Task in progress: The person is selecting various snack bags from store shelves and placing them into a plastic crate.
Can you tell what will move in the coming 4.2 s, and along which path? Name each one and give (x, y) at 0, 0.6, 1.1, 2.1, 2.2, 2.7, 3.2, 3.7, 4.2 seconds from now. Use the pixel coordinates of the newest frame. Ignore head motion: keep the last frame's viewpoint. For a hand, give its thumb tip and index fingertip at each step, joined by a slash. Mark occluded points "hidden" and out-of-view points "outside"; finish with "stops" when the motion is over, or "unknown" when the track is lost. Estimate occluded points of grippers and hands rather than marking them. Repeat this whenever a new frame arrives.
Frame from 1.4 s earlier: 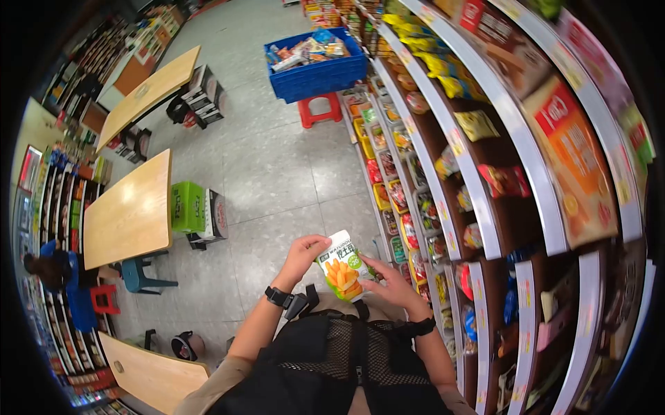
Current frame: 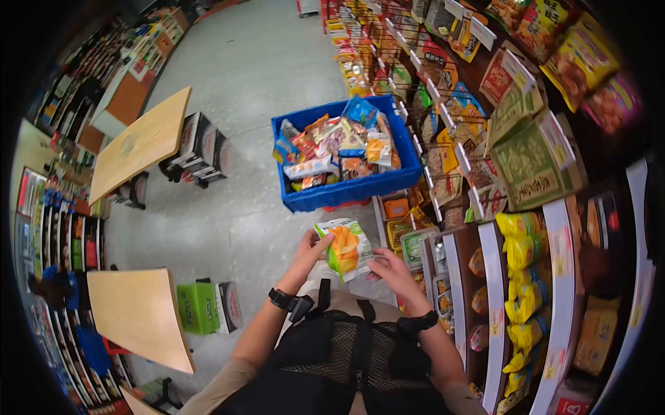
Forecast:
green and white potato snack bag: (346, 249) (335, 155) (348, 144) stops
left hand: (335, 249)/(330, 244) (317, 137)/(318, 137) (364, 148)/(365, 151) (430, 392)/(425, 396) (428, 405)/(423, 408) outside outside outside outside
right hand: (372, 275)/(370, 264) (345, 152)/(350, 145) (391, 221)/(389, 220) outside outside outside outside outside outside

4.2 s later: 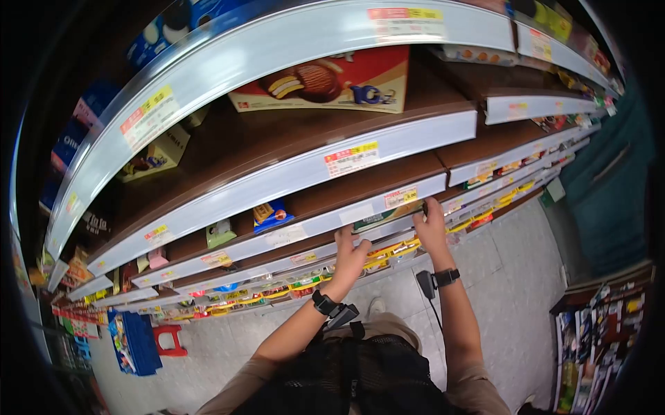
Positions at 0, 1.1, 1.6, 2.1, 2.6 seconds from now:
long green and cream cracker pack: (388, 216) (197, 388) (181, 393) (134, 383) (124, 373)
left hand: (364, 241)/(350, 224) (186, 402)/(177, 400) (163, 401)/(170, 396) (130, 385)/(129, 381) (117, 385)/(119, 381)
right hand: (420, 215)/(426, 199) (190, 384)/(180, 373) (157, 386)/(157, 379) (124, 380)/(123, 376) (113, 363)/(113, 360)

